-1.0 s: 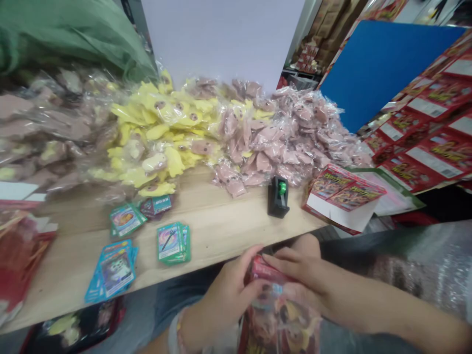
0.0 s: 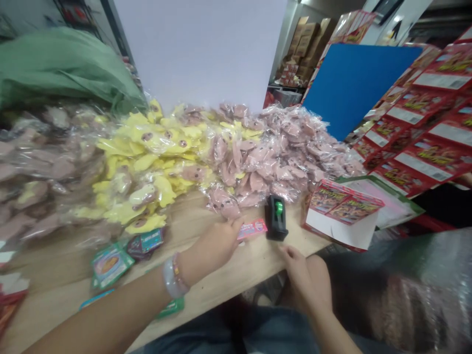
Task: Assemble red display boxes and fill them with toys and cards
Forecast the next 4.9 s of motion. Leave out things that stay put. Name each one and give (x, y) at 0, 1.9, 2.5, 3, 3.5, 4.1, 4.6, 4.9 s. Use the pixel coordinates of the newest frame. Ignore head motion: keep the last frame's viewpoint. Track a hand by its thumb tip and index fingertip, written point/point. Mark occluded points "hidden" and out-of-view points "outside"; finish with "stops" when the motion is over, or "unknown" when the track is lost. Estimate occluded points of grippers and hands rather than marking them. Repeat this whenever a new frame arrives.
red printed toy box: (251, 231) (224, 283) (240, 271) (175, 225) (207, 220) (200, 225) (231, 260) (269, 345)
bagged pink toy: (223, 202) (223, 202) (223, 202) hidden hidden (247, 219) hidden hidden
small bunch of trading cards: hidden (146, 304) (269, 221) hidden hidden (264, 219) hidden hidden
left hand: (240, 236)/(245, 223) outside (240, 281)/(254, 261) (190, 239)/(186, 191) (207, 240)/(204, 205) (210, 242)/(201, 205) (242, 288)/(220, 233) outside/(231, 286)
right hand: (272, 243)/(273, 252) (161, 290)/(152, 289) (275, 223)/(273, 220) unknown

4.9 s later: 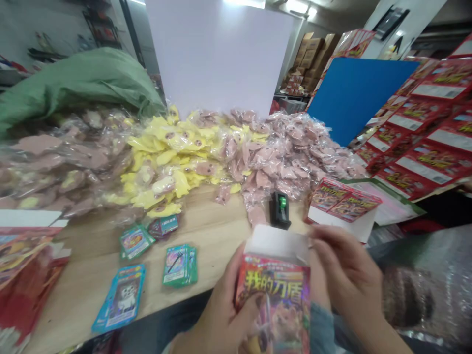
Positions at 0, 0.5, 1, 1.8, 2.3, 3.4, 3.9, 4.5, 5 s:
red printed toy box: (274, 295) (284, 322) (282, 339) (252, 227) (254, 223) (243, 231) (247, 227) (326, 191) (326, 189)
red printed toy box: hidden hidden hidden hidden hidden hidden hidden (293, 236) (302, 266)
left hand: (255, 298)/(244, 249) (276, 307)/(242, 254) (281, 339)/(236, 261) (248, 233)/(250, 221) (245, 231)/(249, 220) unknown
right hand: (298, 251)/(284, 247) (292, 283)/(268, 279) (273, 303)/(253, 300) (282, 211)/(280, 215) (256, 220)/(255, 236) (241, 231)/(251, 223) (252, 229)/(262, 219) (327, 192)/(328, 180) (324, 193)/(330, 175)

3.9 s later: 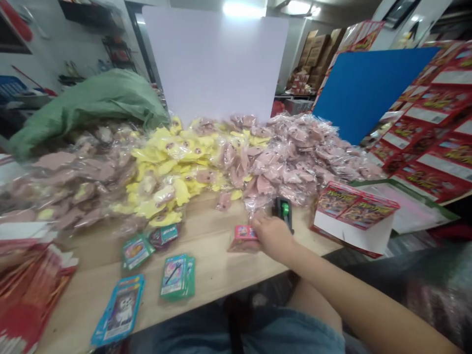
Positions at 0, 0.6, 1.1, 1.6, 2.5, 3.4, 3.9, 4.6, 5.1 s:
red printed toy box: (246, 238) (337, 195) (336, 193) hidden hidden hidden hidden hidden hidden
red printed toy box: hidden (285, 256) (300, 289) (280, 280) outside (253, 243) (258, 228) (215, 260) (214, 258)
right hand: (249, 241)/(261, 230) (335, 197)/(337, 183) (333, 197)/(339, 178) unknown

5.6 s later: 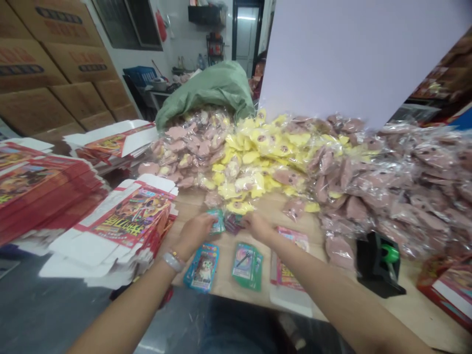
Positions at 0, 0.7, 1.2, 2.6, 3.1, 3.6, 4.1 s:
red printed toy box: (290, 267) (298, 268) (302, 238) outside outside outside (375, 270)
bagged pink toy: (339, 248) (336, 236) (353, 235) hidden hidden hidden hidden
small bunch of trading cards: (230, 222) (346, 257) (381, 241) hidden hidden hidden hidden
left hand: (209, 219)/(213, 219) (277, 266)/(324, 279) (304, 260)/(315, 223) outside/(356, 340) outside/(312, 297) outside/(308, 299) (361, 276)/(362, 259)
right hand: (240, 219)/(243, 222) (352, 262)/(340, 255) (378, 238)/(374, 245) outside outside outside (399, 272)/(390, 272)

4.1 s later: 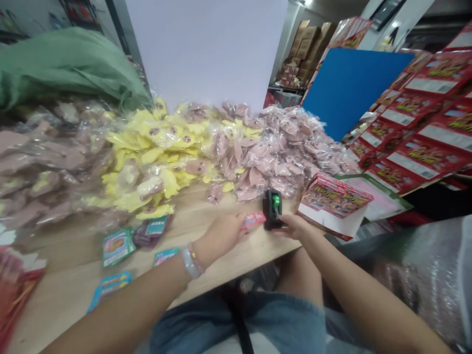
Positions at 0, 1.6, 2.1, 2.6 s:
red printed toy box: (252, 221) hidden (329, 201) (376, 198)
red printed toy box: hidden outside (211, 228) (319, 197)
left hand: (247, 230)/(248, 217) outside unknown

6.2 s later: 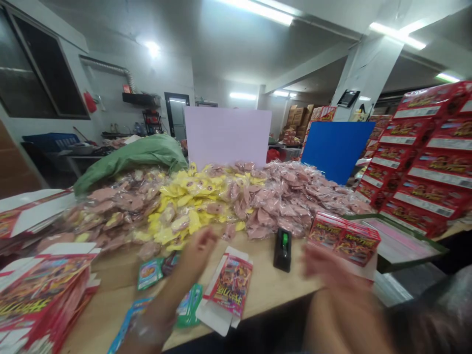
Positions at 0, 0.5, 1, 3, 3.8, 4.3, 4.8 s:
red printed toy box: (229, 285) (252, 291) (284, 329) (254, 243) (262, 244) (258, 279) (234, 257)

